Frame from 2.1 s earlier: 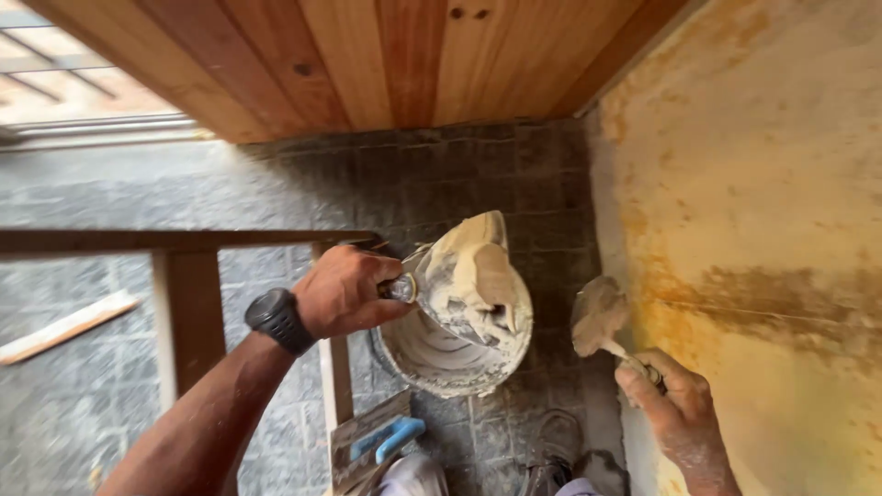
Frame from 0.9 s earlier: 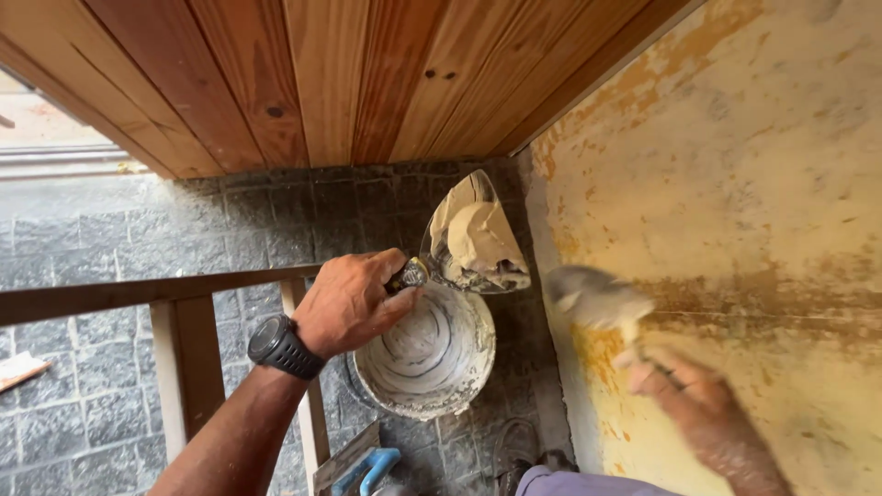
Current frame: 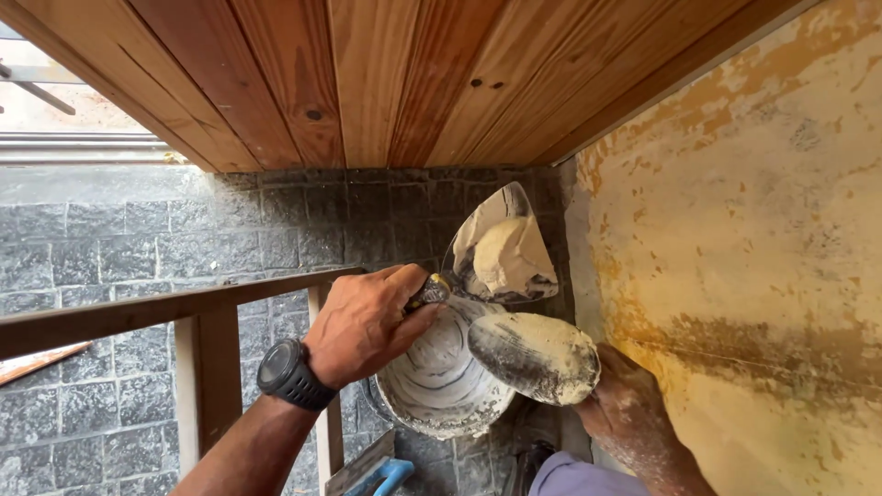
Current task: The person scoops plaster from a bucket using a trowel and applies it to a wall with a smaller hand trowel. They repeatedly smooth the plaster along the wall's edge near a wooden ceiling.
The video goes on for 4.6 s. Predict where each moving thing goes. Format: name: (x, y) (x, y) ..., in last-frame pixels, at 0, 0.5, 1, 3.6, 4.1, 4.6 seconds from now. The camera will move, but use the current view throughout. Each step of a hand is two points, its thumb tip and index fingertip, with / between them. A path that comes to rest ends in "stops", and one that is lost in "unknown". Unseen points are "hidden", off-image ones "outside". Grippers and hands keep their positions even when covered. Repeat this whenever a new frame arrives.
large triangular trowel: (496, 252) (498, 259) (501, 279) hidden hidden (455, 257)
small rounded trowel: (535, 357) (524, 322) (541, 327) (582, 223) (571, 225) (625, 278)
left hand: (437, 307)/(404, 304) (439, 304)/(410, 301) (425, 295)/(435, 284) unknown
right hand: (561, 378)/(562, 347) (547, 331)/(554, 314) (585, 320)/(585, 326) (562, 236)/(554, 241) (557, 236)/(549, 242) (601, 301)/(595, 305)

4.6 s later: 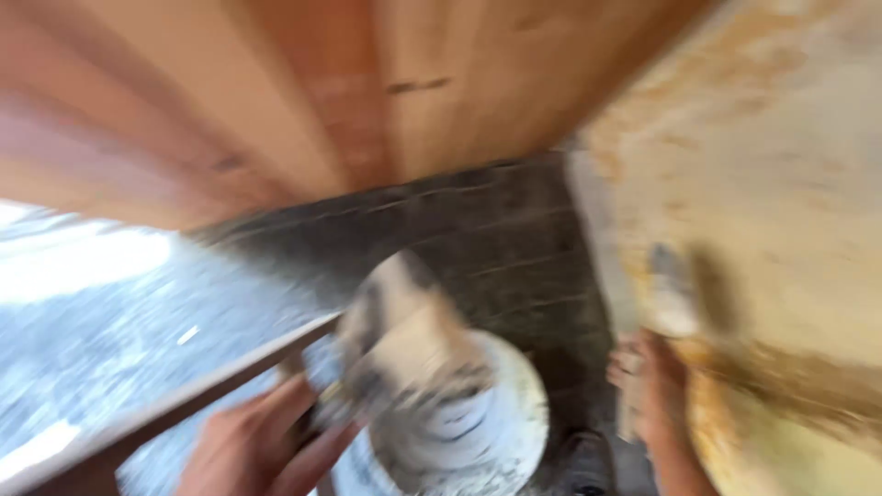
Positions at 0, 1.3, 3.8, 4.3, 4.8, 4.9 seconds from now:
large triangular trowel: (400, 344) (450, 356) hidden hidden (371, 335) (380, 316)
small rounded trowel: (667, 300) (534, 359) (588, 197) (586, 168) (611, 198) (619, 212)
left hand: (359, 425)/(295, 444) (336, 431)/(359, 374) unknown
right hand: (638, 334)/(630, 340) (568, 360)/(556, 311) (573, 213)/(568, 229) (577, 180)/(571, 196) (595, 221)/(590, 230) (596, 246)/(589, 256)

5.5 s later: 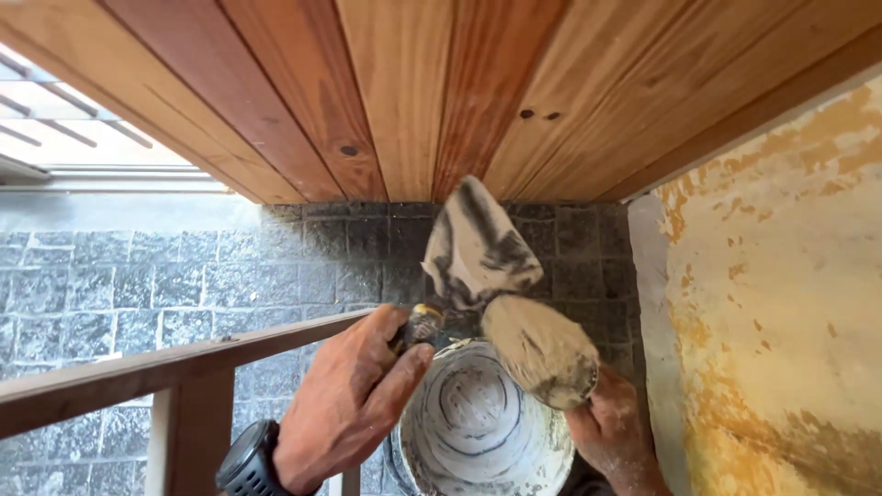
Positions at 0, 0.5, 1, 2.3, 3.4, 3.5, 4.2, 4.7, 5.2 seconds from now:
large triangular trowel: (471, 255) (509, 315) (529, 441) (486, 406) outside outside (415, 376) (491, 365) (519, 351)
small rounded trowel: (540, 351) (606, 302) (600, 450) (550, 463) (520, 446) (533, 442) (557, 480) (526, 471) hidden
plaster-coated bucket: (482, 420) (482, 420) (482, 420) (482, 420) (482, 420) (482, 420) (512, 433) (506, 446) (522, 439)
left hand: (423, 351)/(401, 360) (445, 375)/(419, 379) (452, 475)/(425, 450) (430, 455)/(395, 455) outside outside (435, 458)/(414, 444) (474, 434)/(453, 431) (494, 424)/(471, 418)
right hand: (555, 386)/(555, 367) (599, 352)/(578, 348) (621, 474)/outside outside/(566, 457) outside outside/(556, 491) outside (515, 451)/(500, 446) (513, 461)/(515, 473)

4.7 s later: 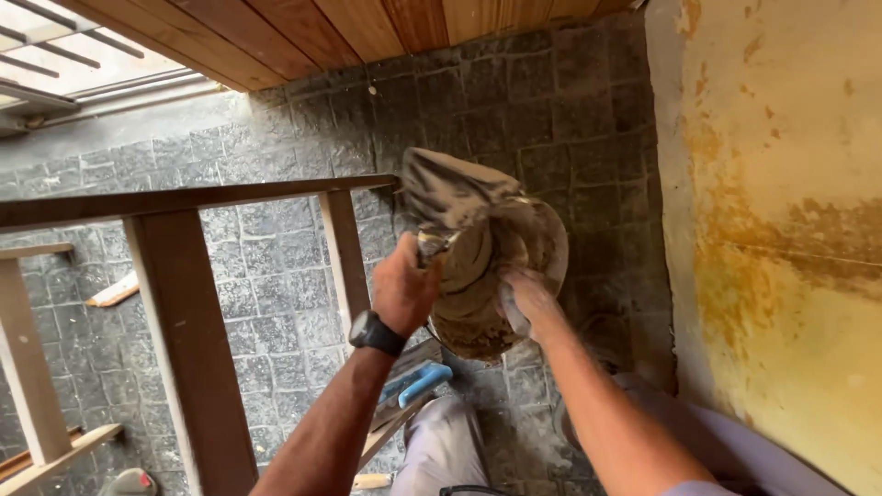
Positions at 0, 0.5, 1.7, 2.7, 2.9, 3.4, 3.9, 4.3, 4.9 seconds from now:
large triangular trowel: (452, 196) (479, 179) (486, 193) (500, 189) (495, 184) (484, 185) (492, 191) (477, 189) (483, 184)
plaster-coated bucket: (489, 276) (504, 267) (508, 278) (517, 280) (516, 274) (512, 277) (516, 278) (514, 280) (522, 277)
left hand: (440, 259)/(421, 258) (458, 249)/(435, 245) (460, 254)/(447, 244) (474, 251)/(456, 243) (473, 253)/(452, 244) (464, 247)/(447, 237) (471, 252)/(454, 242) (459, 254)/(443, 244) (465, 251)/(446, 245)
right hand: (498, 279)/(489, 279) (506, 293)/(508, 303) (505, 321)/(506, 320) (484, 306)/(488, 308) (490, 305)/(493, 309) (495, 317)/(494, 318) (533, 295)/(537, 314) (524, 289)/(522, 317) (499, 299)/(506, 313)

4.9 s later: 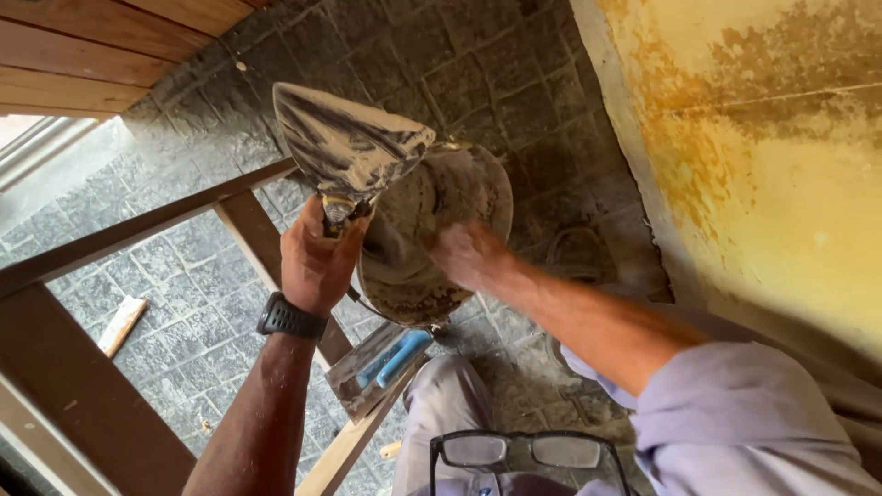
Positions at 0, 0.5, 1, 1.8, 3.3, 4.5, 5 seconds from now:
large triangular trowel: (347, 145) (368, 150) (396, 166) (364, 184) (260, 211) (238, 348) (194, 317)
small rounded trowel: hidden (461, 221) (471, 224) (429, 258) (370, 220) (346, 213) (390, 172)
plaster-coated bucket: (434, 231) (440, 229) (445, 239) (436, 241) (310, 254) stops
left hand: (356, 227)/(333, 227) (373, 224)/(355, 221) (388, 237)/(368, 229) (371, 241)/(348, 235) (275, 279)/(265, 286) (229, 423)/(179, 453) (181, 408)/(201, 396)
right hand: (443, 253)/(457, 264) (457, 257)/(462, 259) (459, 234)/(468, 242) (453, 267)/(458, 260) (458, 306)/(443, 302) (387, 257)/(367, 223) (428, 228)/(413, 194)

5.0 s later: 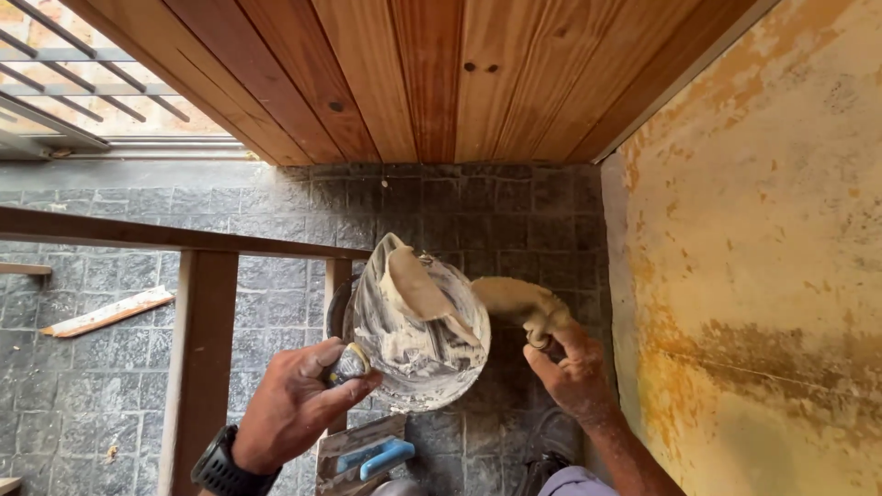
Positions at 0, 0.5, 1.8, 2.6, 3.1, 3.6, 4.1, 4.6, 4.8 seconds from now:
large triangular trowel: (411, 328) (432, 363) (384, 208) (382, 186) (390, 188) (418, 227) (419, 234) (421, 232) (434, 240)
small rounded trowel: (521, 303) (499, 335) (425, 262) (466, 259) (434, 341) (440, 345) (423, 355) (417, 348) (428, 333)
left hand: (378, 380)/(373, 382) (395, 405)/(362, 415) (357, 265)/(330, 277) (357, 252)/(330, 261) (354, 254)/(327, 265) (365, 281)/(365, 273) (366, 285)/(380, 256) (365, 286)/(384, 249) (372, 294)/(389, 266)
right hand: (528, 347)/(529, 323) (534, 342)/(556, 389) (437, 343)/(458, 344) (484, 314)/(475, 323) (438, 386)/(447, 385) (439, 393)/(453, 375) (429, 386)/(443, 374) (417, 378)/(422, 366) (397, 336)/(385, 329)

